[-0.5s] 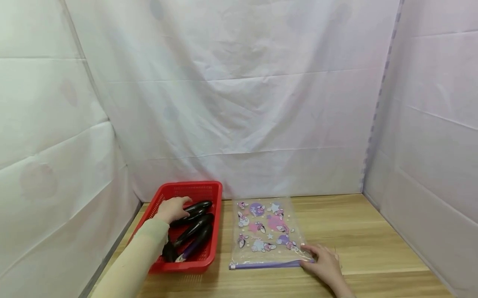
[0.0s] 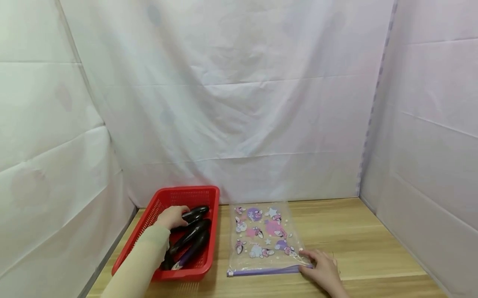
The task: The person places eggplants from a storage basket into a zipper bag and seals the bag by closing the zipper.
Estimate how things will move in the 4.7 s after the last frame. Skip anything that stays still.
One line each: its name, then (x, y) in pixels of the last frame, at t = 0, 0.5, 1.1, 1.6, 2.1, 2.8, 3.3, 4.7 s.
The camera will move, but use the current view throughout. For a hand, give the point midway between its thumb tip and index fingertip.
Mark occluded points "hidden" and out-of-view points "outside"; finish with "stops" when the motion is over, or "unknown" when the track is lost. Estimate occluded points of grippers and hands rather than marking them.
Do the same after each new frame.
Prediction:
left hand: (188, 220) (189, 223) (184, 227) stops

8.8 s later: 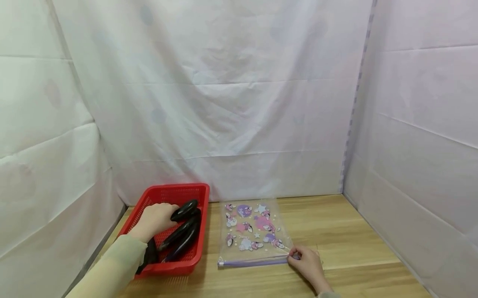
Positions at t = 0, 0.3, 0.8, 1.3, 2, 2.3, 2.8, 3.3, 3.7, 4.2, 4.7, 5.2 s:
dark purple eggplant: (177, 214) (177, 216) (179, 219) (184, 222) (194, 224) (199, 227) (207, 230) (219, 233) (229, 236) (237, 243) (242, 254) (249, 265)
left hand: (177, 223) (178, 223) (180, 226) (185, 228) (195, 233) (200, 235) (205, 237) (217, 241) (226, 243) (233, 250) (237, 262) (245, 271)

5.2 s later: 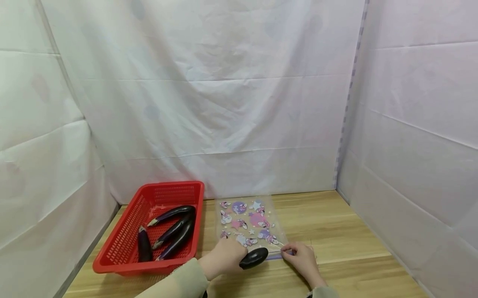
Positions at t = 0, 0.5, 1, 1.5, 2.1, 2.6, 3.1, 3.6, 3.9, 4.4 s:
dark purple eggplant: (244, 262) (251, 264) (254, 263) (259, 261) (262, 260) (263, 259) (265, 257) (268, 253) (268, 252) (265, 254)
left hand: (240, 268) (246, 273) (248, 272) (253, 270) (256, 269) (258, 269) (262, 267) (265, 264) (266, 264) (257, 269)

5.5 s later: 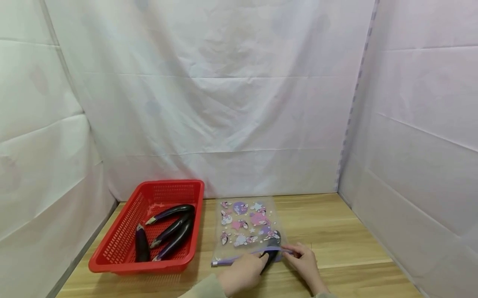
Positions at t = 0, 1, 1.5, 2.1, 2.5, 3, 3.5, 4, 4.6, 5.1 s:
dark purple eggplant: (270, 252) (274, 247) (274, 242) (274, 234) (274, 231) (274, 229) stops
left hand: (266, 266) (273, 273) (279, 271) (279, 268) (279, 263) (280, 260) (280, 258) (280, 258) (279, 257) (279, 268)

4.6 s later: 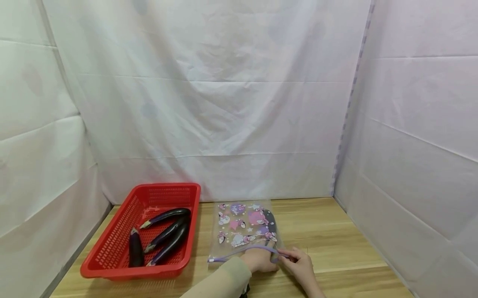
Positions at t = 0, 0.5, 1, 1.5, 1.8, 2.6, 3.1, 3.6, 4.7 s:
left hand: (277, 258) (277, 270) (271, 279) (248, 266) (230, 247) (187, 205) (173, 195) (169, 203) (168, 216)

